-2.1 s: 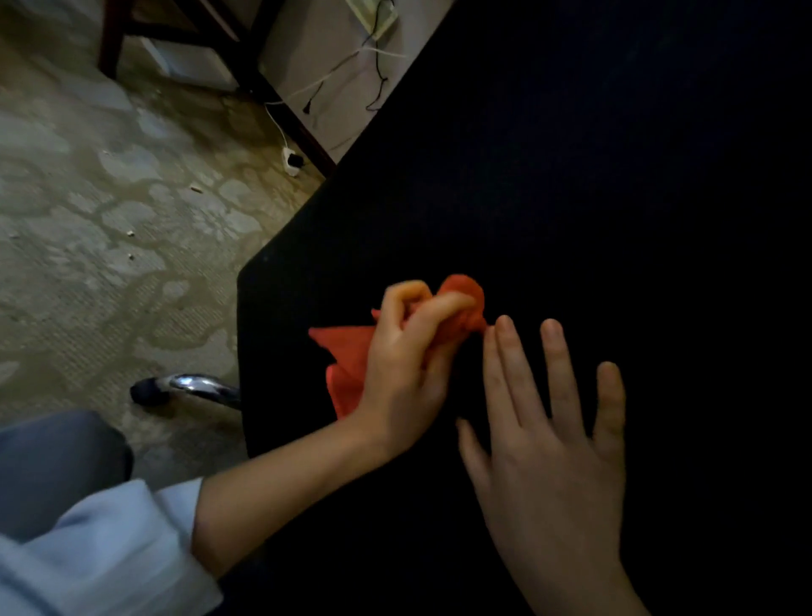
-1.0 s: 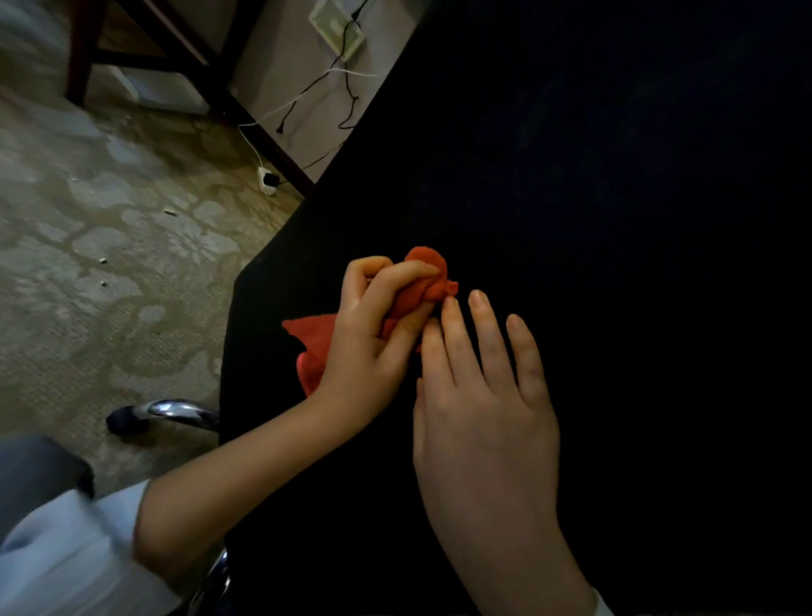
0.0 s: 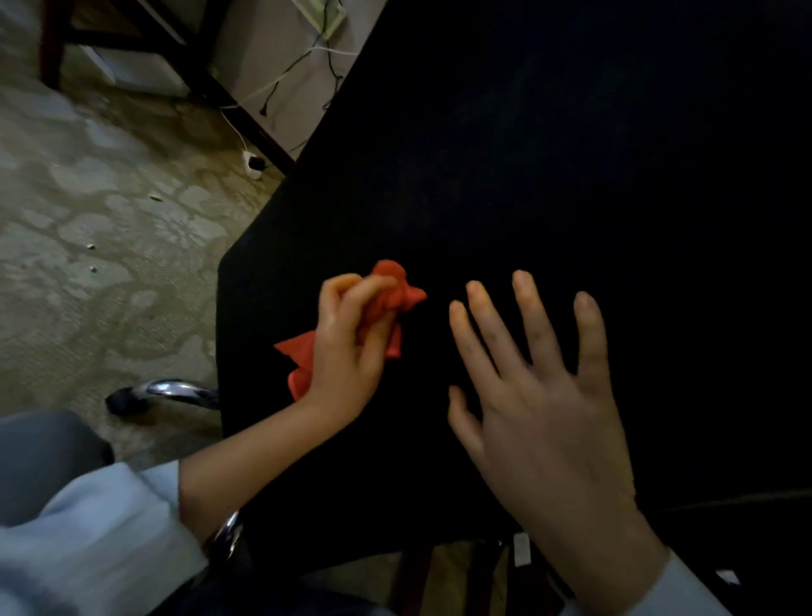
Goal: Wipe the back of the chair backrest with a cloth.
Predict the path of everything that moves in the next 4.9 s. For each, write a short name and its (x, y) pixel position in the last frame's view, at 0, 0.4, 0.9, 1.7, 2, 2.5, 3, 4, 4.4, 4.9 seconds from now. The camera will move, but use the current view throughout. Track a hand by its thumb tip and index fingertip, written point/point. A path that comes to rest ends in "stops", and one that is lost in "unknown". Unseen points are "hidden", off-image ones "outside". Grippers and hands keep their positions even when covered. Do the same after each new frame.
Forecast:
red cloth: (368, 324) (282, 345) (353, 372) (343, 440) (357, 380) (257, 384) (327, 346) (311, 314) (272, 313) (281, 334)
left hand: (387, 310)/(388, 276) (307, 302)/(308, 281) (394, 369)/(402, 332) (411, 427)/(422, 387) (396, 365)/(403, 327) (294, 320)/(294, 309) (350, 314)/(363, 286) (346, 289)/(342, 259) (288, 278)/(278, 260) (331, 297)/(326, 264)
right hand: (461, 386)/(475, 309) (364, 321)/(386, 216) (463, 546)/(459, 363) (471, 488)/(463, 348) (453, 487)/(467, 314) (395, 415)/(443, 262) (427, 392)/(444, 292) (376, 334)/(383, 276) (362, 333)/(380, 293) (336, 270)/(343, 254)

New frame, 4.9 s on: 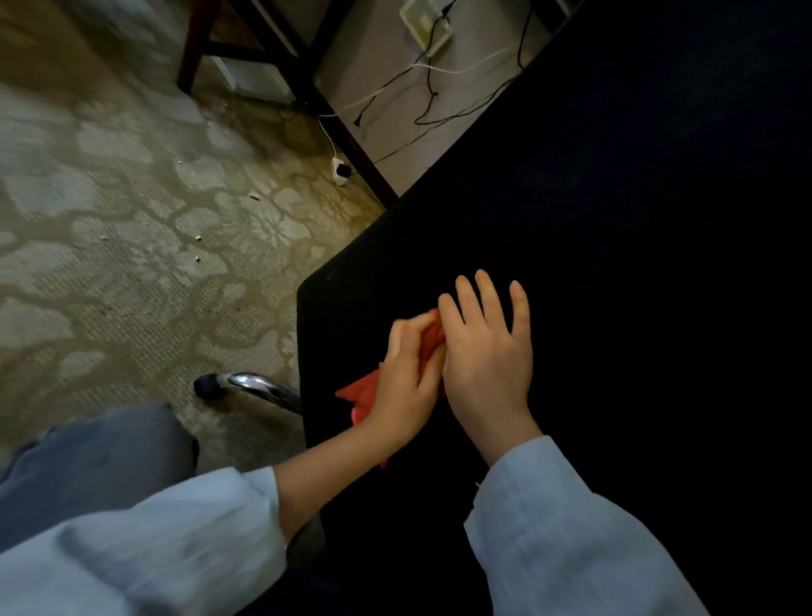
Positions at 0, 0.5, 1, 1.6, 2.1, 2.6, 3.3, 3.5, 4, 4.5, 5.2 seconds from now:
red cloth: (391, 375) (342, 292) (379, 244) (366, 291) (322, 293) (366, 292) (325, 320) (353, 336) (350, 294) (357, 354) (318, 349)
left hand: (446, 345)/(443, 310) (358, 257)/(344, 249) (408, 214)/(405, 196) (387, 262)/(385, 247) (326, 267)/(320, 262) (393, 261)/(391, 250) (334, 292)/(328, 288) (370, 302)/(365, 289) (362, 270)/(358, 256) (379, 309)/(373, 294) (326, 327)/(320, 318)
right hand: (459, 321)/(461, 302) (426, 296)/(442, 251) (427, 289)/(441, 245) (423, 300)/(438, 251) (409, 290)/(425, 243) (407, 290)/(424, 241) (399, 298)/(414, 243) (404, 306)/(416, 249) (409, 370)/(425, 307) (397, 352)/(414, 292) (415, 417)/(435, 335)

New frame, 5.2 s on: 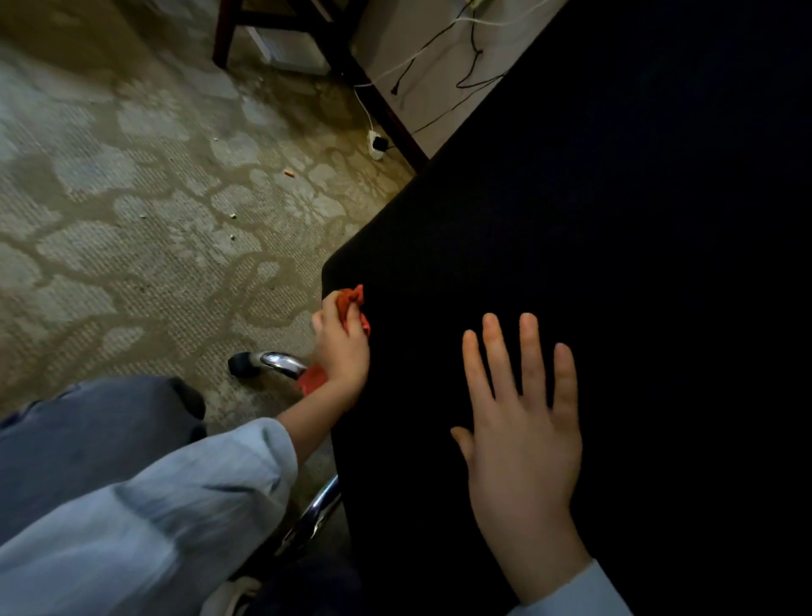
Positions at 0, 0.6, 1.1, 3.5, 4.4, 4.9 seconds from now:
red cloth: (343, 330) (415, 278) (361, 353) (382, 318) (376, 351) (352, 392)
black office chair: (577, 286) (577, 286) (577, 286) (577, 286) (594, 283) (593, 285)
left hand: (351, 306)/(345, 296) (430, 262)/(428, 241) (382, 322)/(377, 308) (400, 299)/(398, 283) (399, 337)/(403, 311) (366, 365)/(364, 359)
right hand: (447, 413)/(473, 316) (444, 340)/(454, 266) (473, 398)/(473, 299) (450, 518)/(482, 422) (447, 414)/(465, 383) (432, 544)/(482, 464)

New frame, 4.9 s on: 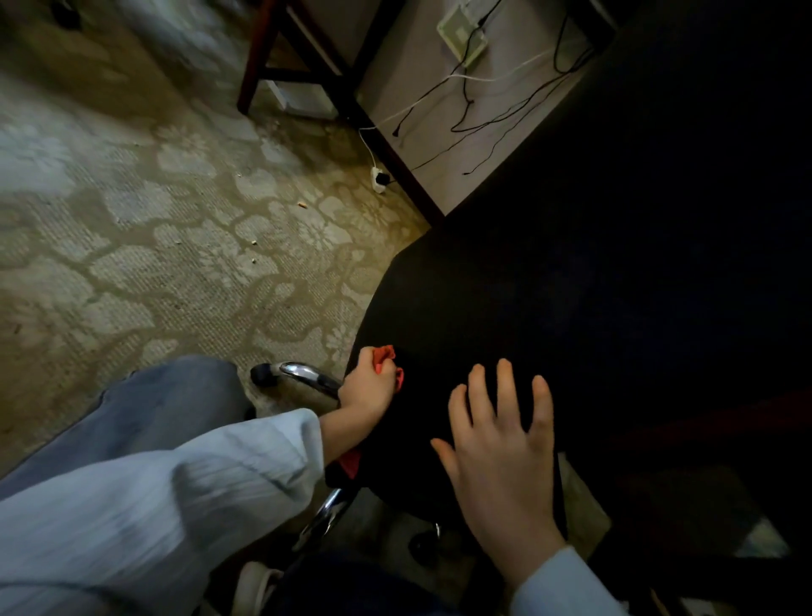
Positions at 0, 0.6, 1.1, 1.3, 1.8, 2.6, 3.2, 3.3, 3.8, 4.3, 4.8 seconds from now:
red cloth: (376, 381) (370, 375) (405, 364) (371, 365) (377, 345) (485, 279) (501, 240) (528, 223) (502, 143) (594, 363) outside
black office chair: (565, 292) (558, 287) (538, 295) (533, 292) (519, 282) (519, 265) (504, 251) (506, 246) (491, 252) (506, 303) (506, 303)
left hand: (388, 359)/(384, 356) (384, 365)/(386, 349) (429, 354)/(437, 330) (386, 356)/(389, 334) (393, 330)/(384, 306) (520, 247)/(507, 214) (541, 236)/(517, 185) (582, 231)/(556, 164) (531, 139)/(506, 87) (660, 347)/(658, 347) outside/(706, 599)
right hand: (448, 477)/(483, 418) (446, 431)/(439, 358) (455, 452)/(467, 379) (440, 420)/(458, 354) (434, 360)/(445, 298) (539, 337)/(572, 238) (556, 311)/(599, 209) (561, 301)/(628, 207) (515, 234)/(539, 180) (636, 348)/(605, 342) outside

